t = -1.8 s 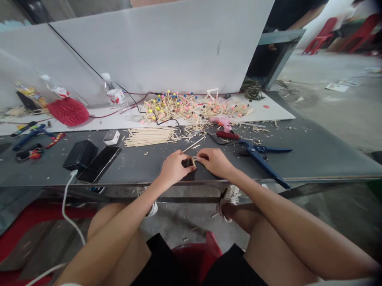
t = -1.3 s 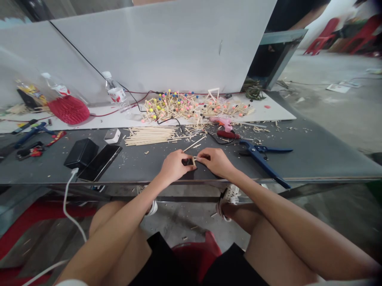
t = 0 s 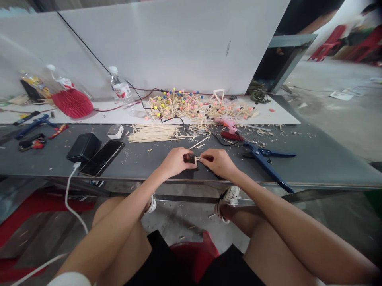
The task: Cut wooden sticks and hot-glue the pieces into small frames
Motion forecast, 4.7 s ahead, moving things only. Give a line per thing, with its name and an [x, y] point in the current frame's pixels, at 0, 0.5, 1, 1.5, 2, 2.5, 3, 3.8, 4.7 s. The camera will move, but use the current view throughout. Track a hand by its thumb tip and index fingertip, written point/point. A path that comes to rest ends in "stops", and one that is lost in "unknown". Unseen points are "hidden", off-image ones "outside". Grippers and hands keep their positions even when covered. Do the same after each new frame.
left hand: [195, 165]/[194, 156] [180, 155]/[182, 154] [183, 160]/[179, 161] [192, 158]/[192, 161] stops

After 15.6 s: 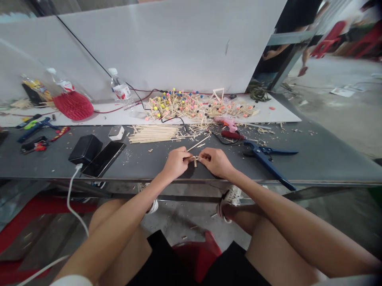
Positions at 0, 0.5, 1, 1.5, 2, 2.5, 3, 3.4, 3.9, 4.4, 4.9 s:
left hand: [192, 157]/[194, 161] [193, 157]/[194, 161] [192, 157]/[194, 161] [193, 157]/[194, 161] [194, 157]/[194, 161] [188, 155]/[187, 161] [198, 168]/[195, 160] stops

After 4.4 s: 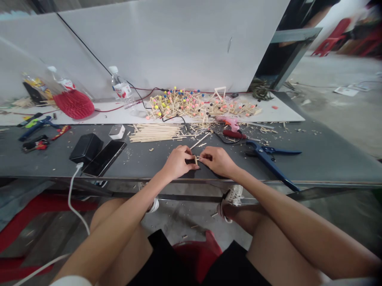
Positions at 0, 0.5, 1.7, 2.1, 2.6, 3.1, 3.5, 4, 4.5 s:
left hand: [199, 167]/[197, 162] [199, 167]/[197, 162] [199, 167]/[197, 162] [199, 167]/[196, 162] [199, 168]/[196, 161] [199, 167]/[197, 161] [199, 168]/[197, 161] [199, 167]/[197, 161] [180, 154]/[180, 153]

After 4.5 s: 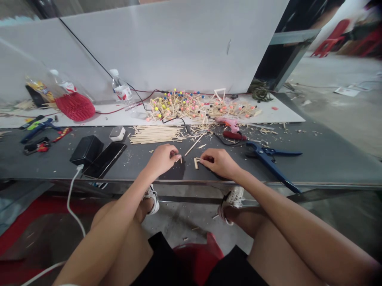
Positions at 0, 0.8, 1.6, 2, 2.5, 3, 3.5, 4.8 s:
L-shaped wooden stick piece: [180, 157] [185, 160] [194, 162] stops
left hand: [180, 155]/[180, 154] [186, 161]/[186, 158] [194, 161]/[192, 162] [194, 162]/[192, 162] [191, 161]/[193, 163] stops

